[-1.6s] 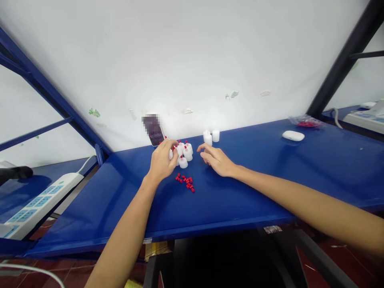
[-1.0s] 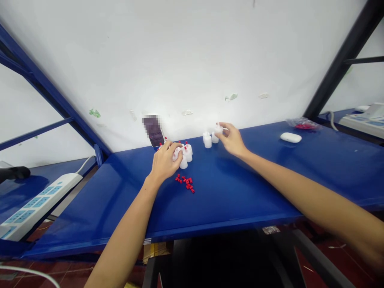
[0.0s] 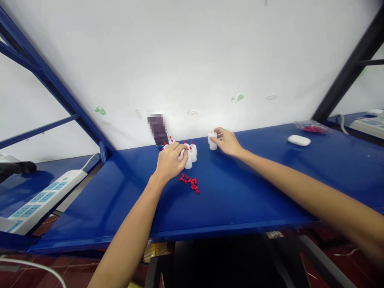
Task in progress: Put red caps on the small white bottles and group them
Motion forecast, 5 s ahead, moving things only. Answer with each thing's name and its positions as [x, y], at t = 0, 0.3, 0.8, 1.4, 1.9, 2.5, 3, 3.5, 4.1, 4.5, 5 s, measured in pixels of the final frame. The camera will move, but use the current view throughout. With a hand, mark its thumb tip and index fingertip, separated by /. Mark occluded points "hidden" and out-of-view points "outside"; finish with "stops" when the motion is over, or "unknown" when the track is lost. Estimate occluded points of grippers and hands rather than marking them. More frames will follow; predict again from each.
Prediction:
small white bottle: [213, 137] [213, 146] [216, 149] [221, 159] [225, 163] [220, 162] [215, 160] [198, 163] stops
small red cap: hidden hidden [183, 177] [204, 155] [215, 161] [210, 162] [208, 157] [194, 159] [196, 158] [196, 158] hidden
small red cap: hidden hidden hidden hidden hidden hidden hidden hidden hidden [196, 180] [204, 162]
left hand: [186, 153]/[188, 153] [179, 166]/[180, 169] [184, 179]/[187, 178] [204, 159]/[205, 153] [217, 164]/[216, 161] [213, 166]/[214, 165] [208, 161]/[209, 159] [195, 160]/[195, 156] [195, 178]/[195, 180] [197, 178]/[199, 180] [203, 163]/[203, 163]
right hand: [212, 138]/[212, 134] [212, 149]/[209, 146] [211, 150]/[208, 149] [212, 161]/[210, 166] [215, 175]/[212, 168] [208, 163]/[211, 167] [210, 156]/[209, 163] [207, 161]/[205, 159] [209, 159]/[215, 161] [209, 164]/[207, 161] [209, 169]/[208, 165]

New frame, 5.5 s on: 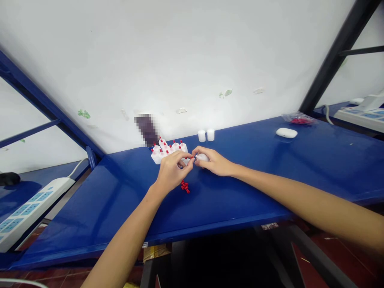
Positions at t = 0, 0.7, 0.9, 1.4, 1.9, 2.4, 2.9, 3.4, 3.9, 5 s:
small white bottle: [202, 158] [203, 162] [203, 163] [186, 155] [187, 158] [187, 159] [186, 160] [186, 160] [186, 160] hidden
small white bottle: hidden hidden hidden [201, 153] [202, 151] [202, 154] [198, 165] stops
small red cap: [194, 157] [198, 161] [198, 163] [182, 151] [184, 155] [186, 155] [185, 155] [184, 155] [184, 155] hidden
small red cap: hidden hidden hidden hidden hidden hidden hidden hidden [180, 175] [192, 165]
left hand: [193, 160]/[193, 159] [196, 165]/[198, 162] [199, 167]/[199, 166] [183, 154]/[182, 151] [183, 155]/[184, 144] [184, 157]/[185, 153] [183, 156]/[184, 154] [178, 170]/[182, 170] [180, 174]/[182, 175] [190, 167]/[191, 166]
right hand: [195, 162]/[193, 159] [193, 164]/[198, 171] [195, 165]/[199, 173] [201, 153]/[195, 151] [201, 154]/[198, 156] [200, 158]/[197, 161] [199, 168]/[192, 164] [200, 165]/[196, 164] [200, 165]/[194, 163] [198, 167]/[197, 168]

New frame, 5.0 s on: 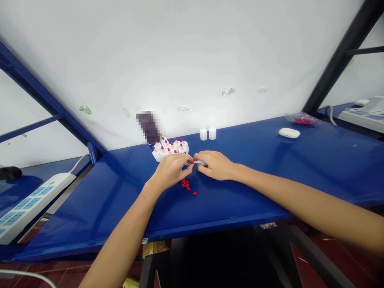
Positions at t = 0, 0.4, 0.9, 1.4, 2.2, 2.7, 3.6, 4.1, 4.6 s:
small white bottle: [200, 162] [203, 161] [204, 159] [186, 153] [187, 156] [187, 157] [187, 157] [187, 157] hidden
small red cap: [193, 163] [197, 161] [197, 158] [183, 146] [184, 150] [185, 149] [185, 149] [185, 149] hidden
small red cap: [195, 194] [195, 194] [195, 194] [195, 194] [195, 194] [195, 194] [189, 200] [192, 197] [194, 166]
left hand: [191, 165]/[192, 164] [194, 164]/[200, 161] [194, 161]/[197, 158] [183, 150]/[185, 145] [185, 151]/[184, 150] [193, 171]/[190, 175] [187, 202]/[191, 201] [192, 201]/[193, 198] [193, 171]/[195, 171]
right hand: [199, 165]/[198, 166] [194, 163]/[198, 166] [196, 160]/[195, 161] [199, 152]/[194, 152] [199, 156]/[194, 157] [201, 159]/[195, 157] [200, 162]/[194, 161] [199, 162]/[194, 161] [200, 159]/[196, 161]

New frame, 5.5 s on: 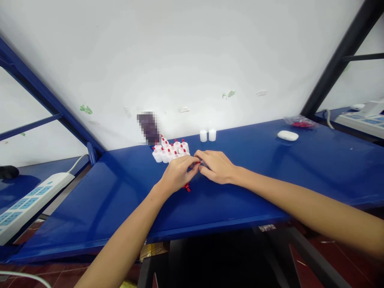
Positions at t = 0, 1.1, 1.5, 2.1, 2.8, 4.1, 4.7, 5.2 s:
small white bottle: [202, 163] [197, 167] [193, 167] stops
small white bottle: hidden hidden [216, 132] [212, 125] [222, 140] [206, 165] [210, 166] [194, 160]
small red cap: hidden hidden hidden hidden [175, 181] [199, 164] [203, 164] [189, 158]
left hand: [197, 165]/[200, 164] [196, 166]/[192, 167] [192, 162]/[192, 155] [187, 157]/[188, 158] [174, 184]/[175, 182] [199, 166]/[201, 167] [199, 169]/[204, 162] [190, 160]/[191, 158]
right hand: [200, 166]/[198, 164] [205, 150]/[201, 152] [215, 136]/[210, 130] [210, 128]/[209, 123] [217, 136]/[218, 138] [205, 167]/[206, 170] [201, 166]/[209, 173] [211, 151]/[206, 152]

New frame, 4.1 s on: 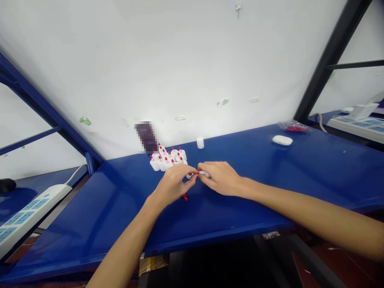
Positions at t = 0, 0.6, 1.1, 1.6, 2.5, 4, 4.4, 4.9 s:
small white bottle: [203, 173] [207, 174] [191, 168] stops
small white bottle: hidden hidden [208, 160] [207, 162] [203, 171] [177, 166] [183, 166] hidden
small red cap: [196, 173] [199, 173] [186, 166] [188, 167] [188, 167] [188, 167] hidden hidden
small red cap: hidden hidden hidden hidden [195, 175] [178, 158] hidden hidden
left hand: [195, 175]/[198, 175] [196, 177]/[201, 170] [187, 169]/[188, 166] [185, 176]/[187, 174] [194, 177]/[195, 177] [181, 163]/[183, 153] [187, 165]/[189, 158] [186, 186]/[188, 189]
right hand: [202, 175]/[204, 177] [198, 174]/[206, 181] [207, 159]/[203, 159] [205, 164]/[203, 165] [201, 175]/[196, 175] [203, 164]/[209, 174] [205, 164]/[205, 170] [205, 165]/[200, 171]

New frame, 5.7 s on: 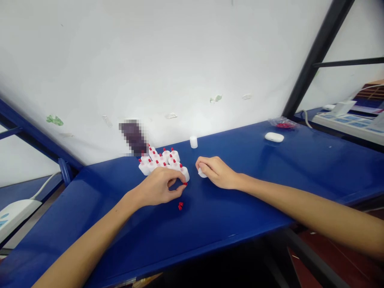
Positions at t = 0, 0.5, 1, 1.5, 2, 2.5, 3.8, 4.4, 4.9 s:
small white bottle: [202, 172] [197, 176] [197, 182] [203, 178] [201, 186] [202, 189] [176, 181] [176, 180] hidden
small white bottle: hidden hidden hidden hidden hidden hidden hidden [206, 172] [205, 182]
small red cap: [185, 184] [184, 181] [191, 187] [195, 185] [192, 190] hidden [173, 176] [174, 176] hidden
small red cap: hidden hidden hidden hidden hidden hidden hidden [180, 195] [193, 186]
left hand: [183, 188]/[186, 187] [182, 183]/[184, 181] [188, 188]/[191, 188] [193, 189]/[195, 187] [194, 190]/[195, 189] [195, 195]/[201, 190] [167, 186]/[176, 185] [181, 195]/[182, 196] [194, 191]/[196, 190]
right hand: [199, 165]/[200, 173] [195, 169]/[196, 177] [195, 176]/[198, 183] [196, 176]/[198, 180] [190, 193]/[200, 189] [191, 194]/[203, 194] [196, 177]/[190, 173] [194, 174]/[207, 180] [192, 188]/[207, 188]

